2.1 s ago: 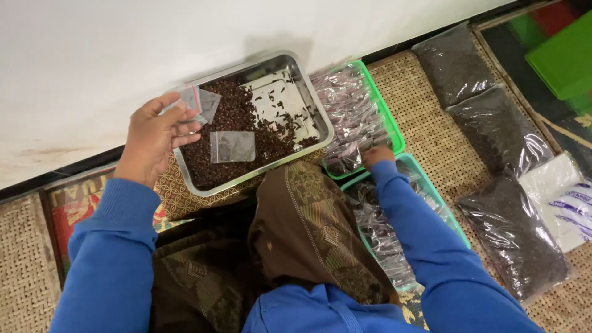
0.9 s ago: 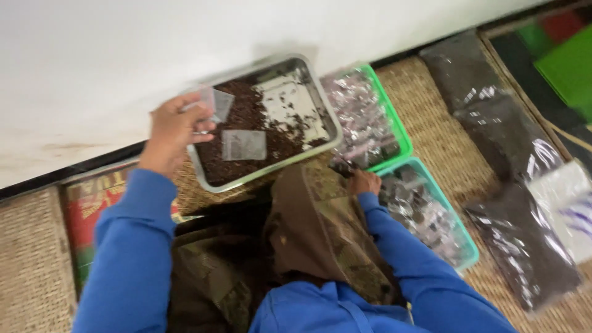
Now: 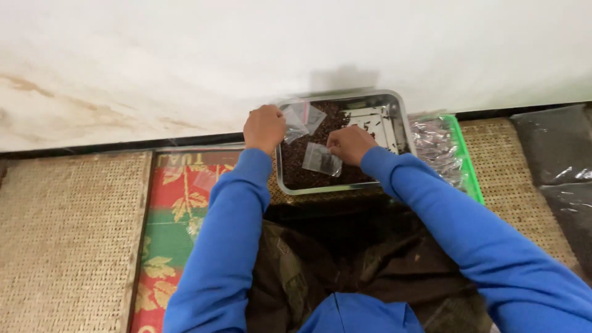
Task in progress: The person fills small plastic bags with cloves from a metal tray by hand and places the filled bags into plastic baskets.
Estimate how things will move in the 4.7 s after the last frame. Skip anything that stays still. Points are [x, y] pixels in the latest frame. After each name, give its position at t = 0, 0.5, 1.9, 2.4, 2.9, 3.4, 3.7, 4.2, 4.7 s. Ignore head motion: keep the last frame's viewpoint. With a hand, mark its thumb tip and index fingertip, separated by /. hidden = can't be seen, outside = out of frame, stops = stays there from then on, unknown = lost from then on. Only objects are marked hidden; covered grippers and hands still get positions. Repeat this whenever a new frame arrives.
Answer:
small clear zip bag: [310, 117] [310, 117] [336, 119] [336, 128] [334, 123] [331, 124] [335, 124] [326, 122] [321, 123]
left hand: [279, 118]/[279, 119] [289, 146]/[284, 140] [321, 131]/[319, 134] [330, 120]/[331, 125] [322, 119]/[327, 121] [330, 119]/[329, 122] [327, 125]/[333, 117] [310, 114]/[317, 109] [306, 114]/[313, 108]
right hand: [332, 147]/[332, 146] [326, 136]/[329, 142] [336, 110]/[337, 112] [344, 121]/[342, 123] [339, 115]/[338, 127] [337, 119]/[338, 120] [344, 115]/[344, 114] [354, 182]/[368, 159] [340, 173]/[343, 150]

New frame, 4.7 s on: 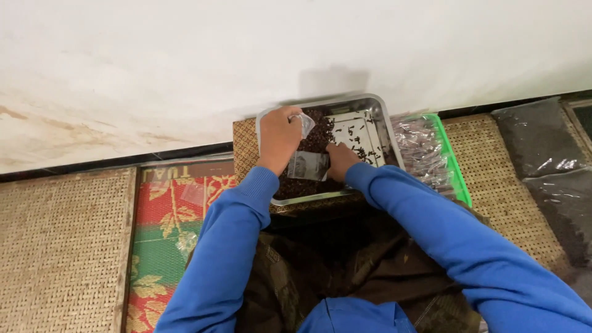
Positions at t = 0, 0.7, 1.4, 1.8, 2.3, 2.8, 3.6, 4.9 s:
small clear zip bag: [304, 124] [311, 133] [326, 133] [327, 136] [328, 138] [316, 136] [319, 134] [326, 137]
left hand: [289, 116]/[296, 110] [302, 123]/[306, 120] [320, 120]/[318, 140] [318, 122]/[317, 139] [317, 124]/[316, 143] [305, 116]/[309, 124] [316, 118]/[318, 124] [315, 129]/[322, 140]
right hand: [327, 173]/[330, 149] [331, 174]/[330, 161] [329, 131]/[329, 124] [338, 129]/[330, 124] [338, 125]/[334, 106] [333, 154]/[323, 132] [338, 169]/[337, 157] [344, 128]/[332, 118]

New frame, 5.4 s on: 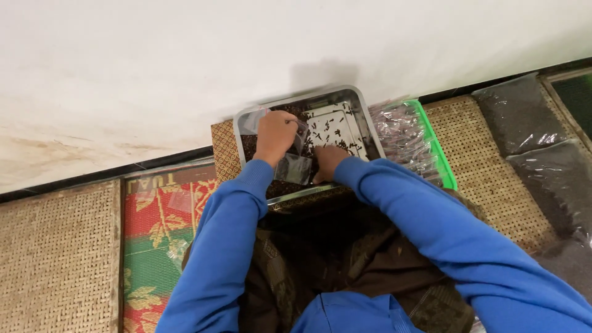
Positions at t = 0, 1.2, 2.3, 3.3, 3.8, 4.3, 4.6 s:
small clear zip bag: [301, 134] [303, 140] [304, 133] [310, 131] [304, 120] [306, 123] [309, 126]
left hand: [288, 120]/[295, 121] [298, 127]/[302, 128] [299, 119]/[298, 102] [307, 116]/[305, 118] [291, 106]/[292, 113] [298, 111]/[299, 116] [301, 113]/[300, 117]
right hand: [313, 179]/[319, 151] [314, 120]/[307, 121] [310, 117]/[307, 119] [317, 107]/[315, 115] [309, 118]/[314, 114] [309, 125]/[316, 118] [305, 121]/[314, 121]

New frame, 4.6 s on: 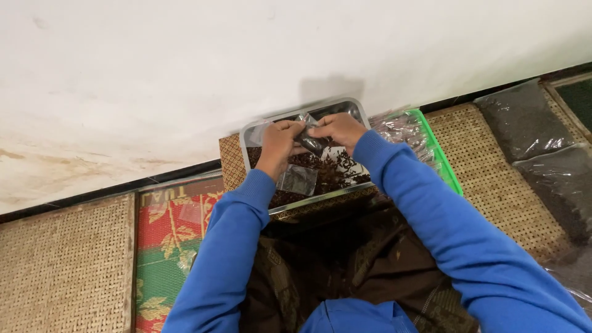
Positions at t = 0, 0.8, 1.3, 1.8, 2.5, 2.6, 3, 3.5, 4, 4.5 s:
small clear zip bag: [311, 135] [320, 132] [324, 131] [417, 116] [423, 192] [417, 192] [423, 188] [417, 186] [422, 186] [422, 186]
left hand: [303, 123]/[302, 127] [317, 127]/[312, 132] [329, 135]/[321, 132] [276, 126]/[278, 127] [263, 140]/[260, 137] [263, 140]/[261, 137] [264, 142]/[262, 137] [266, 140]/[261, 134] [270, 140]/[263, 134] [270, 144]/[263, 135]
right hand: [307, 131]/[315, 130] [321, 105]/[321, 111] [326, 115]/[328, 115] [435, 108]/[436, 109] [430, 191]/[431, 197] [424, 189]/[422, 193] [416, 193]/[424, 193] [404, 190]/[417, 191] [378, 214]/[384, 211] [371, 200]/[374, 211]

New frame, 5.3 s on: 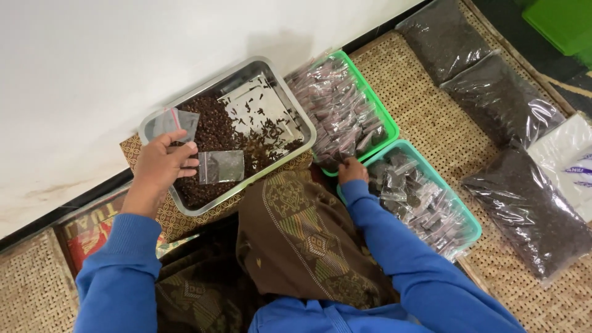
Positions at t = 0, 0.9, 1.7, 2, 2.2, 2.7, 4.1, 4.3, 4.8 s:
small clear zip bag: [221, 166] [221, 166] [217, 165] [192, 161] [196, 150] [186, 135] [166, 138] [157, 138] [132, 149]
left hand: [192, 143]/[181, 134] [181, 148]/[180, 142] [185, 156]/[189, 161] [196, 147]/[189, 139] [193, 137]/[203, 139] [201, 134]/[203, 134] [159, 140]/[164, 139] [154, 142]/[162, 143] [172, 130]/[172, 128]
right hand: [340, 165]/[345, 163] [348, 157]/[353, 157] [243, 153]/[242, 143] [225, 136]/[223, 138] [228, 122]/[227, 124] [219, 127]/[219, 123] [163, 148]/[177, 150] [164, 143]/[176, 152] [175, 134]/[181, 128]

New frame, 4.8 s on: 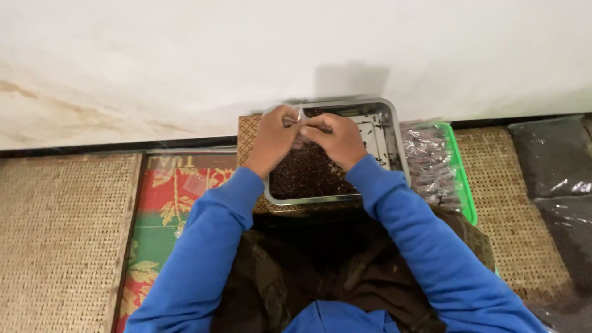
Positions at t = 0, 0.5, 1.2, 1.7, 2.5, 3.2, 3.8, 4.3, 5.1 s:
small clear zip bag: [300, 130] [313, 131] [298, 129] [309, 138] [321, 143] [327, 142] [328, 148] [321, 139] [323, 141]
left hand: [304, 123]/[301, 120] [305, 120]/[311, 107] [293, 117]/[301, 114] [304, 122]/[308, 122] [313, 131]/[309, 146] [317, 132]/[317, 138] [317, 133]/[317, 139] [311, 128]/[308, 143] [316, 130]/[311, 147]
right hand: [307, 127]/[309, 124] [323, 125]/[323, 130] [312, 185]/[319, 152] [335, 156]/[335, 153] [341, 133]/[329, 114] [335, 138]/[339, 134] [328, 141]/[331, 134] [343, 180]/[365, 180] [339, 151]/[339, 143]

